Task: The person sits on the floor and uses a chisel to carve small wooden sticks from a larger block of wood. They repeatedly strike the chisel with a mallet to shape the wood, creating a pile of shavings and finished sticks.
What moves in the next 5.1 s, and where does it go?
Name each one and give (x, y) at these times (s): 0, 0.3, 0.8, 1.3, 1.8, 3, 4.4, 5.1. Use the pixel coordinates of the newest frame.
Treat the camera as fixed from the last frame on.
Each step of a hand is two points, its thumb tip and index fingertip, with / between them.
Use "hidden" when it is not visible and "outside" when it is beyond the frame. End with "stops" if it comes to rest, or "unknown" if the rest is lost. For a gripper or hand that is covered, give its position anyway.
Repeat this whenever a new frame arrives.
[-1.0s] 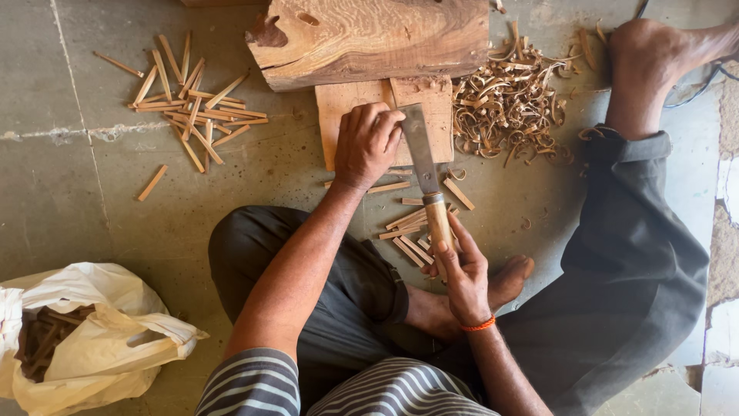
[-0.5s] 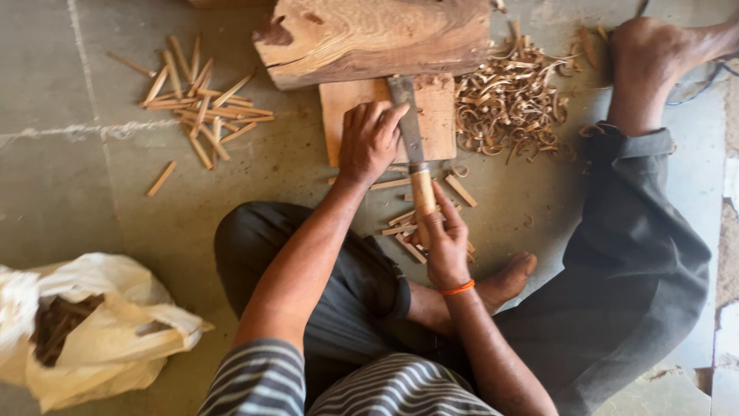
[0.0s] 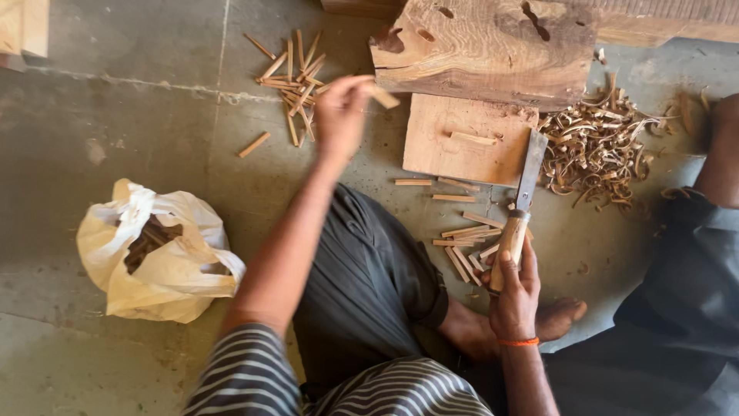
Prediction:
broad chisel knife with wooden handle: (520, 211) (587, 209) (596, 250) (635, 267) (668, 289) (581, 232) (520, 222) (514, 238)
small square wooden stick: (412, 181) (412, 181) (412, 181) (412, 181) (425, 190) (478, 104) (471, 99) (483, 122)
left hand: (366, 91)/(369, 81) (317, 118)/(315, 109) (379, 118)/(385, 106) (466, 191)/(470, 174) (418, 201)/(421, 187) (470, 133)/(467, 126) (455, 115)/(458, 96) (467, 136)/(478, 121)
right hand: (504, 250)/(516, 227) (533, 260)/(540, 242) (551, 291)/(557, 284) (582, 302)/(584, 286) (612, 316)/(612, 301) (544, 280)/(554, 258) (525, 283)/(537, 254) (510, 289)/(524, 263)

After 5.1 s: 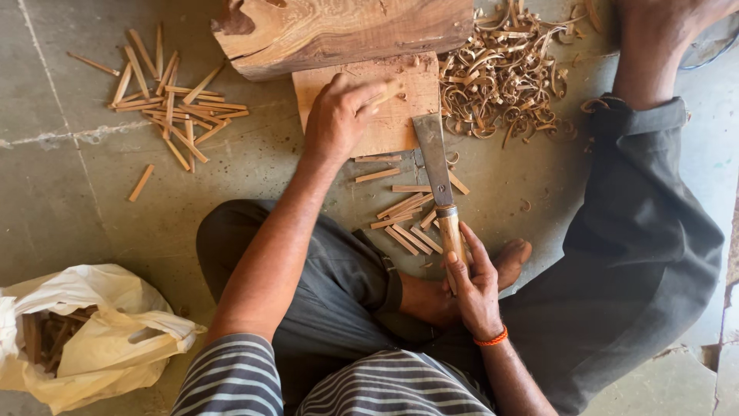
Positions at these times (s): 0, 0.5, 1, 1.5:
left hand: (374, 106)/(379, 87) (365, 117)/(368, 102) (370, 97)/(365, 87) (391, 104)/(382, 99)

